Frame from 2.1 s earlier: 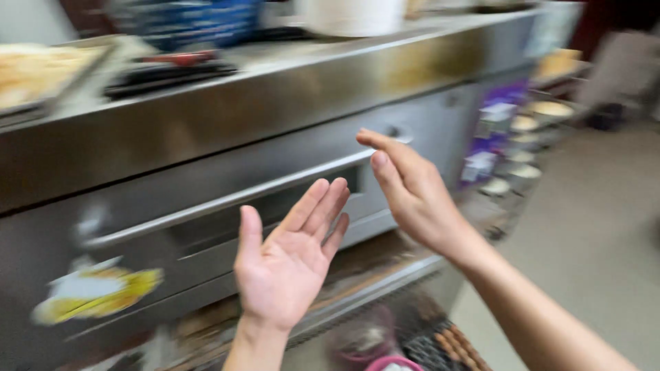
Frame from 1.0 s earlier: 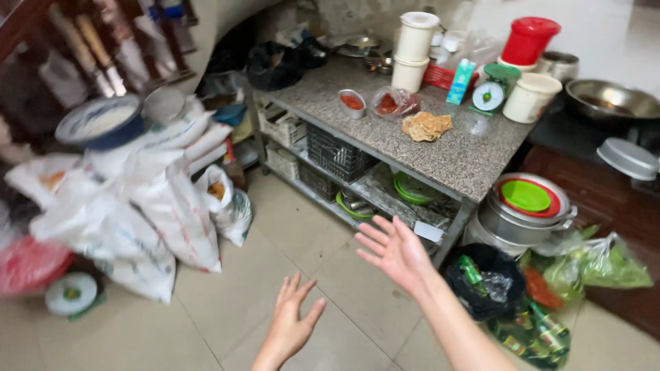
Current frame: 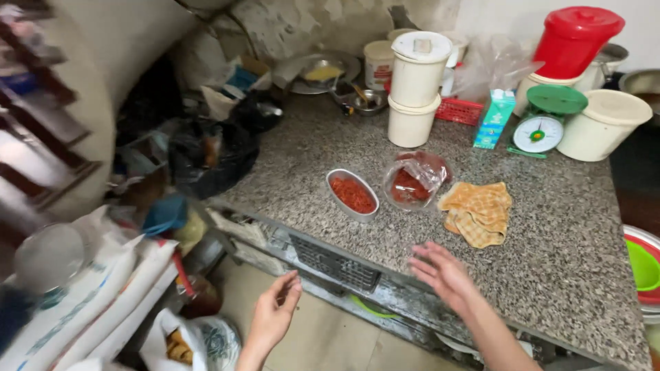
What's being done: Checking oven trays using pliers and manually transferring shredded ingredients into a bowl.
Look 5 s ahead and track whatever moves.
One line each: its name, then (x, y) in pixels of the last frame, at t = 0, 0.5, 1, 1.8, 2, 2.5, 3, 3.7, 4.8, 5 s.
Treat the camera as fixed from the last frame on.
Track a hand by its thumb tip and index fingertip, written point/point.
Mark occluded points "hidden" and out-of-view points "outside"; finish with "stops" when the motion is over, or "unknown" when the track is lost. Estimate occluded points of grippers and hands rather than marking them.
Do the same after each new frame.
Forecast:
oval metal tin: (353, 194) (353, 190) (361, 201) (369, 190) stops
clear plastic bag of red shreds: (417, 180) (415, 176) (416, 173) (414, 168) (414, 158) (418, 165) (414, 159) stops
clump of red shredded food: hidden hidden hidden (419, 193) (420, 195) (421, 206) (421, 205) (379, 200) stops
left hand: (301, 285)/(300, 272) (338, 174)/(339, 167) (336, 177)/(345, 174) (378, 170)/(387, 165) (401, 182)/(415, 175) (407, 197)/(416, 183) (403, 189)/(411, 176) (372, 192)/(382, 185) (374, 190)/(377, 191) (373, 188)/(375, 190)
right hand: (427, 249)/(423, 240) (412, 202)/(422, 196) (410, 197)/(426, 192) (422, 196)/(423, 195) (417, 191)/(418, 188) (417, 200)/(422, 201) (416, 192)/(417, 193) (377, 194)/(381, 191) (378, 200)/(378, 201) (378, 202)/(381, 201)

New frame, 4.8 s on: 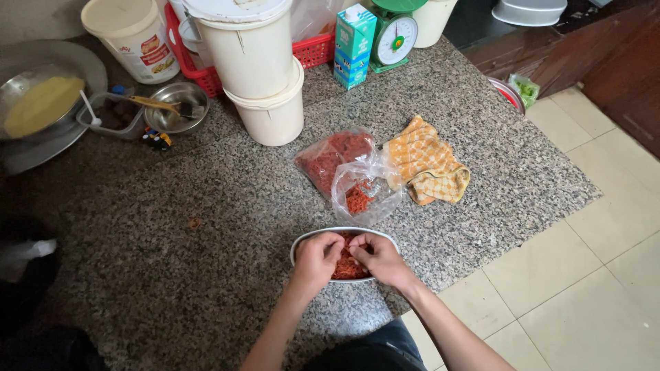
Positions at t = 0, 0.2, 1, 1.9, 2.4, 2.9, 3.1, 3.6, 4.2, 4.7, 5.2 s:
clump of red shredded food: (349, 245) (347, 245) (348, 248) (355, 254) (362, 251) (354, 252) (352, 248) (360, 254) (352, 253) (359, 255) (352, 251)
left hand: (340, 244)/(344, 242) (337, 242)/(339, 242) (331, 243)/(331, 248) (354, 252)/(357, 246) (332, 240)/(335, 239) (352, 252)/(354, 249) (352, 250)/(348, 251) (345, 256)/(344, 256) (350, 252)/(351, 251) (345, 256)/(339, 262) (350, 250)/(348, 245)
right hand: (351, 249)/(349, 247) (352, 249)/(352, 244) (353, 249)/(348, 250) (357, 254)/(351, 244) (364, 256)/(355, 248) (359, 252)/(352, 246) (355, 254)/(355, 251) (366, 250)/(359, 247) (353, 253)/(352, 249) (363, 255)/(355, 243) (354, 258)/(352, 248)

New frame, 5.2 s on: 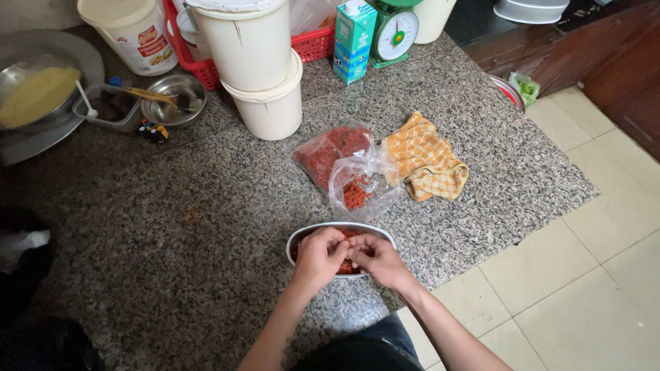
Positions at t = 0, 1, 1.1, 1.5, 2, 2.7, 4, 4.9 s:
right hand: (350, 252)/(348, 242) (352, 251)/(350, 245) (350, 249)/(348, 244) (349, 247)/(346, 248) (361, 239)/(355, 242) (357, 241)/(352, 245) (363, 236)/(359, 252) (356, 245)/(352, 249)

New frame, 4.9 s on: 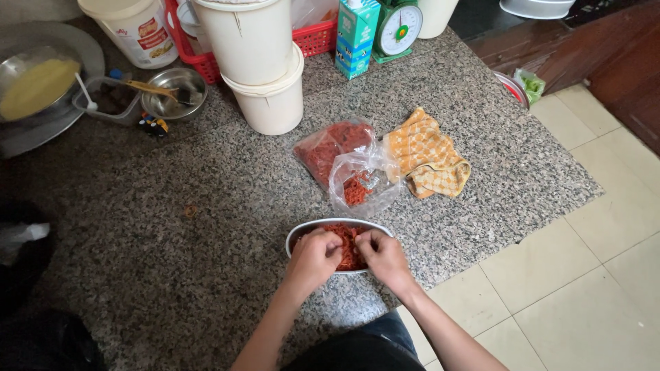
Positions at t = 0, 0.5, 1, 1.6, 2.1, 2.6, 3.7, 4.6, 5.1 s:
left hand: (340, 252)/(340, 248) (347, 242)/(344, 243) (344, 239)/(347, 237) (345, 247)/(343, 242) (348, 239)/(349, 238) (348, 237)/(350, 234) (353, 244)/(350, 236) (345, 240)/(347, 238) (345, 245)/(347, 241)
right hand: (357, 242)/(353, 246) (348, 245)/(346, 238) (356, 237)/(353, 236) (361, 234)/(358, 232) (349, 240)/(346, 241) (351, 238)/(345, 236) (370, 231)/(368, 229) (346, 248)/(346, 246) (349, 247)/(347, 250)

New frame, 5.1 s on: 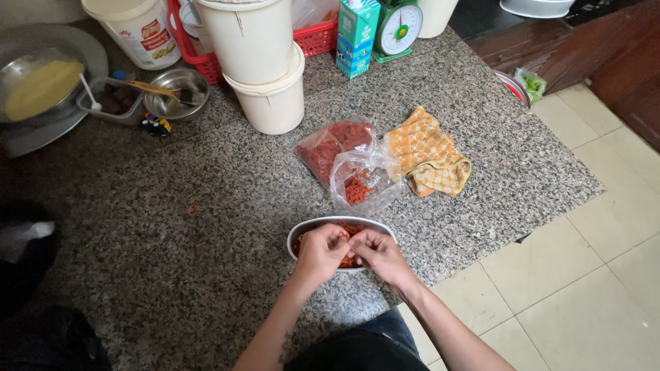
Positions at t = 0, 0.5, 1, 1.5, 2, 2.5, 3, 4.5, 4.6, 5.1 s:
left hand: (345, 242)/(347, 239) (349, 237)/(351, 233) (349, 240)/(347, 239) (338, 241)/(334, 241) (346, 244)/(347, 240) (330, 241)/(329, 241) (344, 240)/(344, 236) stops
right hand: (349, 245)/(347, 247) (353, 239)/(351, 240) (349, 241)/(347, 238) (356, 240)/(354, 236) (346, 247)/(345, 244) (357, 242)/(352, 241) (352, 244)/(347, 250) (355, 229)/(352, 235) (353, 229)/(350, 235) (342, 239)/(342, 239)

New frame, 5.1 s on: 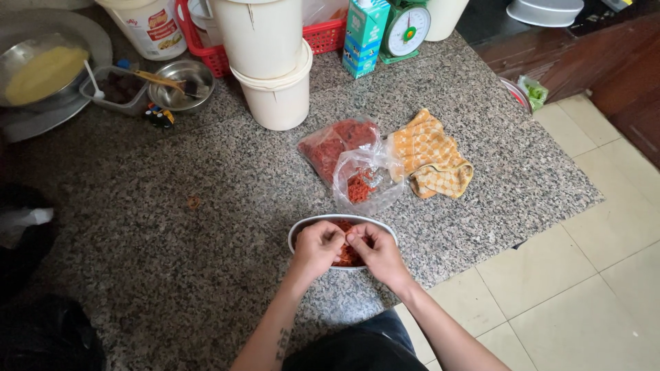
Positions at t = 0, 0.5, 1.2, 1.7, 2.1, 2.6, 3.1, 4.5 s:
left hand: (343, 237)/(345, 236) (345, 240)/(346, 237) (344, 241)/(345, 239) (341, 243)/(342, 241) (327, 239)/(331, 234) (332, 243)/(334, 241) (351, 240)/(353, 235) (340, 232)/(340, 236)
right hand: (344, 237)/(344, 237) (348, 236)/(348, 237) (344, 246)/(348, 246) (343, 242)/(346, 243) (354, 239)/(351, 240) (358, 235)/(358, 236) (355, 238)/(345, 221) (349, 236)/(342, 230)

